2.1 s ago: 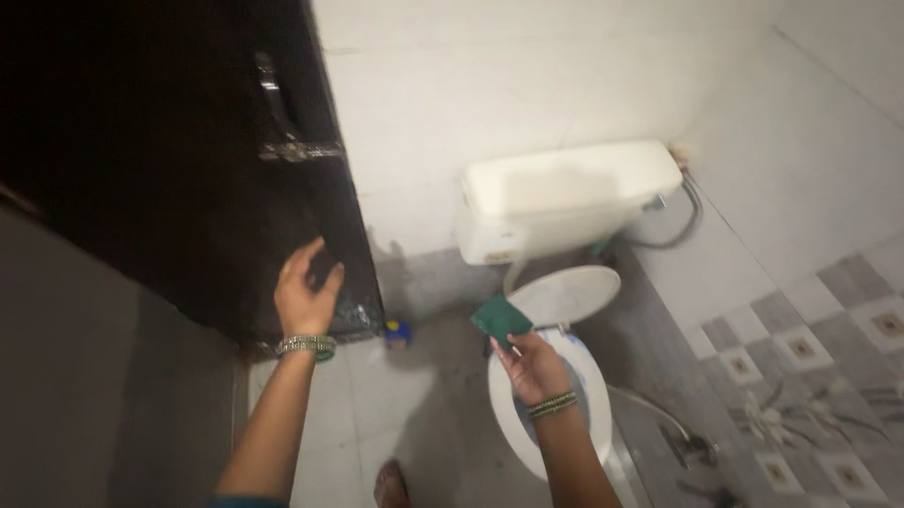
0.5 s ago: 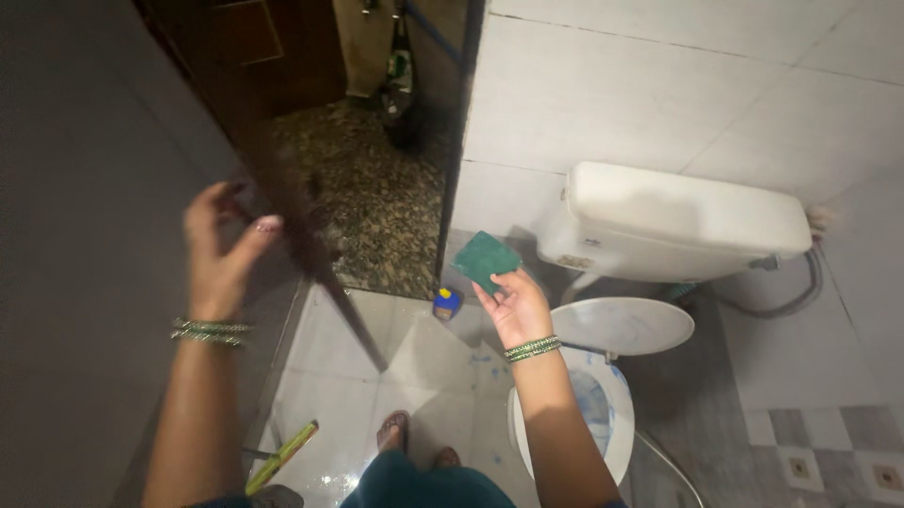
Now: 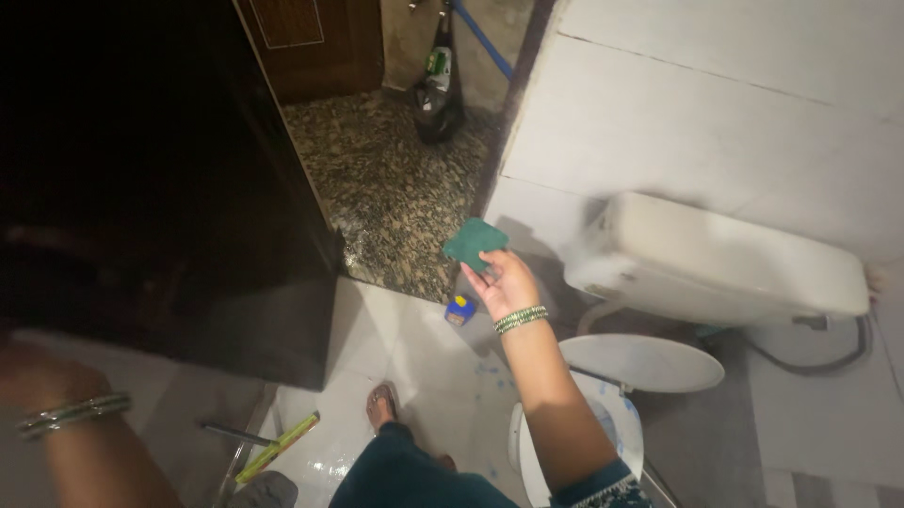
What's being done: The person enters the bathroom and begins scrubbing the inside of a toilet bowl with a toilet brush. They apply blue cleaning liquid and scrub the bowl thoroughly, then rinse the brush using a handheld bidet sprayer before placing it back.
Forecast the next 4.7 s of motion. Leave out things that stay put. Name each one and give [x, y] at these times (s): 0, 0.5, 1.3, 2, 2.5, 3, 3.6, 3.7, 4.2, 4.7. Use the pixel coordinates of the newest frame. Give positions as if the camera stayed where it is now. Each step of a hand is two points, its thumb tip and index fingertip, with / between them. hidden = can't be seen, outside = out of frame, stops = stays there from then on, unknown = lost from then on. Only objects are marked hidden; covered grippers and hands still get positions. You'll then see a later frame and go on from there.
dark brown bathroom door: [162, 198] [343, 254] stops
left hand: [65, 316]/[44, 307] [294, 359]/[253, 333] [349, 372]/[339, 353] [338, 336]/[333, 327] [491, 318]/[491, 313] [687, 426]/[679, 417] [791, 497]/[782, 486] [815, 475]/[806, 465] [898, 426]/[893, 420] [864, 407]/[856, 401]
right hand: [484, 255]/[487, 241] [468, 258]/[470, 252] [462, 178]/[455, 188] [412, 273]/[392, 277] [618, 339]/[577, 314] outside outside outside [892, 414]/[868, 397] [762, 326]/[766, 313]

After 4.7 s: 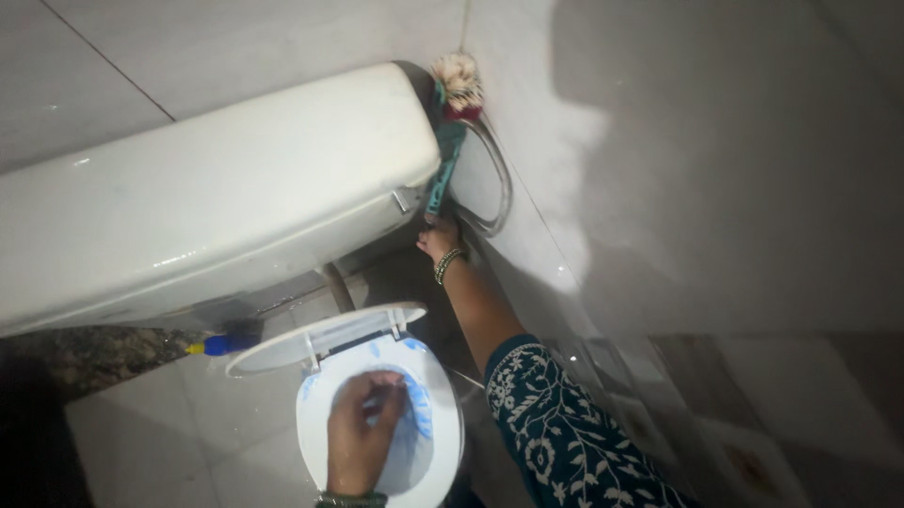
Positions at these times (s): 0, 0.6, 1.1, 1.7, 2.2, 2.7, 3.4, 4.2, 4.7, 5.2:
teal toilet brush with red and white bristles: [451, 148] [461, 159] [441, 123] [431, 97] [396, 40] outside outside [513, 476] [507, 483] [493, 505]
white toilet seat: [381, 423] [381, 423] [381, 423] [381, 423] [381, 423] [381, 423] [381, 423] [376, 378] [366, 407] [287, 405]
left hand: [401, 391]/[397, 381] [398, 392]/[392, 380] [411, 336]/[405, 317] [429, 116]/[399, 112] [396, 44]/[374, 44] [451, 25]/[422, 151] outside [381, 461]/[374, 450] [354, 469]/[348, 465] [187, 421]/[202, 408]
right hand: [422, 234]/[424, 211] [426, 231]/[435, 206] [423, 204]/[422, 199] [398, 187]/[397, 185] [420, 243]/[431, 217] [395, 272]/[433, 216] outside outside outside outside

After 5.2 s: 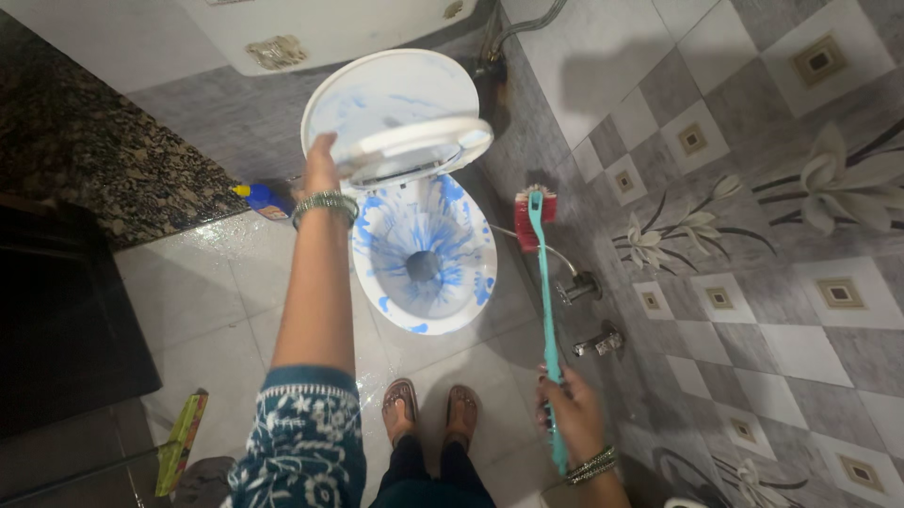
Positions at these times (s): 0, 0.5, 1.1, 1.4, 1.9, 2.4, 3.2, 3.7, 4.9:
teal toilet brush with red and white bristles: [548, 317] [533, 321] [477, 255] [462, 239] [448, 228] [416, 255] [446, 235] [454, 231] [336, 279]
white toilet seat: [412, 148] [411, 126] [376, 160] [376, 160] [376, 160] [376, 160] [392, 136] [393, 134] [393, 121]
left hand: [332, 133]/[321, 159] [327, 82]/[298, 106] [287, 313]/[270, 305] [182, 383]/[172, 364] [159, 412]/[144, 387] [195, 416]/[168, 388] [310, 150]/[321, 97] [332, 112]/[348, 69] [337, 67]/[353, 78]
right hand: [540, 383]/[538, 374] [541, 375]/[528, 379] [481, 254]/[470, 267] [461, 228]/[455, 241] [439, 228]/[438, 246] [406, 260]/[407, 276] [439, 244]/[435, 266] [444, 251]/[441, 268] [350, 301]/[344, 315]

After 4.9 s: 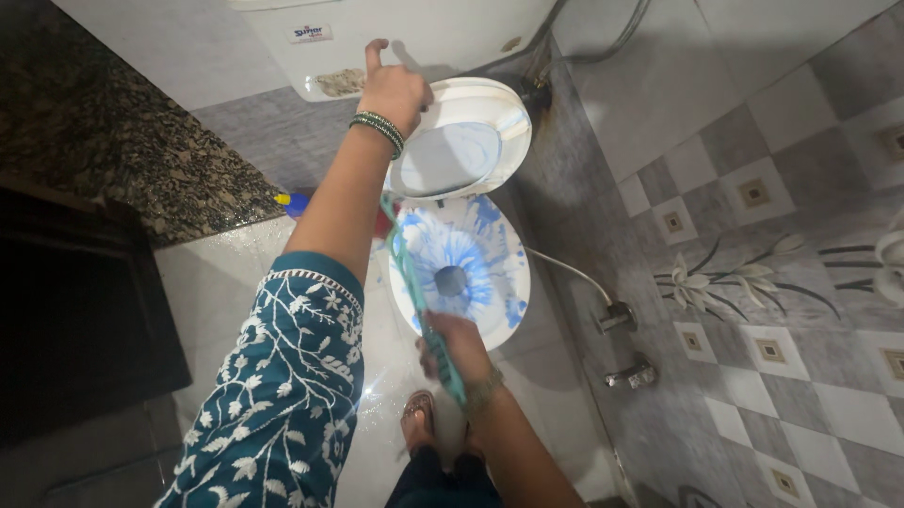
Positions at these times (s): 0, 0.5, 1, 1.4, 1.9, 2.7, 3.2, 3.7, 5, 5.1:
teal toilet brush with red and white bristles: [415, 289] [421, 267] [419, 252] [421, 245] [448, 299] [474, 272] [493, 259] [474, 286] [417, 306] [425, 295]
right hand: [428, 309]/[421, 321] [431, 272]/[417, 282] [435, 250]/[414, 262] [437, 242]/[410, 252] [465, 330]/[453, 334] [465, 292]/[458, 298] [485, 276]/[478, 285] [466, 308]/[466, 305] [425, 332]/[433, 321] [424, 337]/[432, 325]

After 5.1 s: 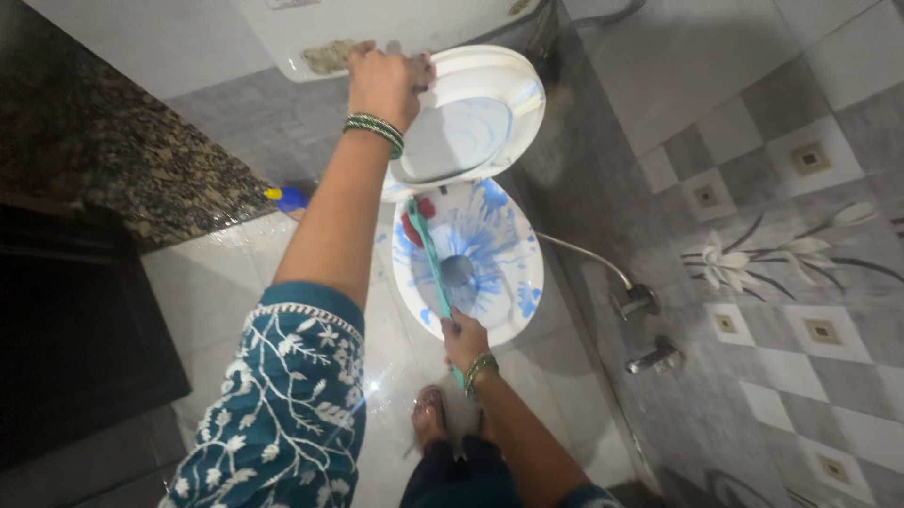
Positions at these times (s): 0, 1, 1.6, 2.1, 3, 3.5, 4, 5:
teal toilet brush with red and white bristles: [438, 282] [423, 286] [428, 289] [429, 279] [500, 256] [538, 250] [562, 267] [533, 269]
white toilet seat: [460, 127] [462, 131] [465, 128] [463, 127] [466, 130] [471, 124] [463, 137] [458, 154]
left hand: [417, 72]/[426, 77] [423, 71]/[433, 64] [426, 70]/[434, 63] [418, 73]/[438, 64] [427, 80]/[443, 70] [436, 70]/[445, 76] [377, 152]/[418, 89] [417, 313]/[397, 259]
right hand: [440, 326]/[446, 312] [436, 329]/[439, 316] [437, 326]/[443, 312] [452, 340]/[460, 314] [541, 313]/[533, 278] [573, 312]/[567, 278] [586, 318]/[584, 281] [566, 328]/[561, 296]

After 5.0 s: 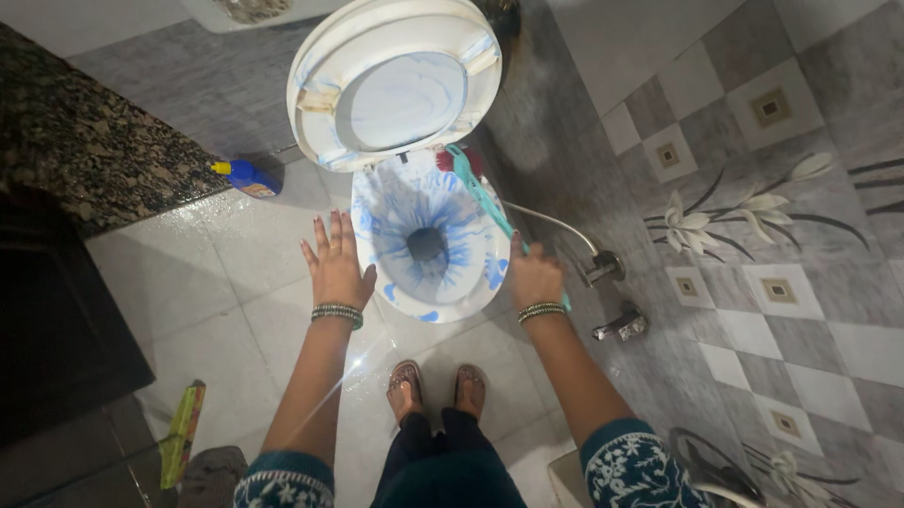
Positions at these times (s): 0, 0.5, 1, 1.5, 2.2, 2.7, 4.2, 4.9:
teal toilet brush with red and white bristles: [494, 214] [441, 241] [404, 249] [406, 253] [457, 327] [460, 368] [457, 389] [487, 346]
left hand: [372, 270]/[343, 215] [343, 325]/[299, 281] [283, 353]/[235, 312] [244, 373]/[186, 335] [241, 402]/[177, 371] [240, 426]/[166, 396] [261, 435]/[199, 392] [265, 426]/[196, 389]
right hand: [530, 273]/[525, 241] [467, 294]/[471, 271] [441, 296]/[441, 269] [460, 286]/[446, 258] [509, 364]/[496, 336] [510, 413]/[500, 384] [472, 454]/[481, 413] [529, 381]/[527, 372]

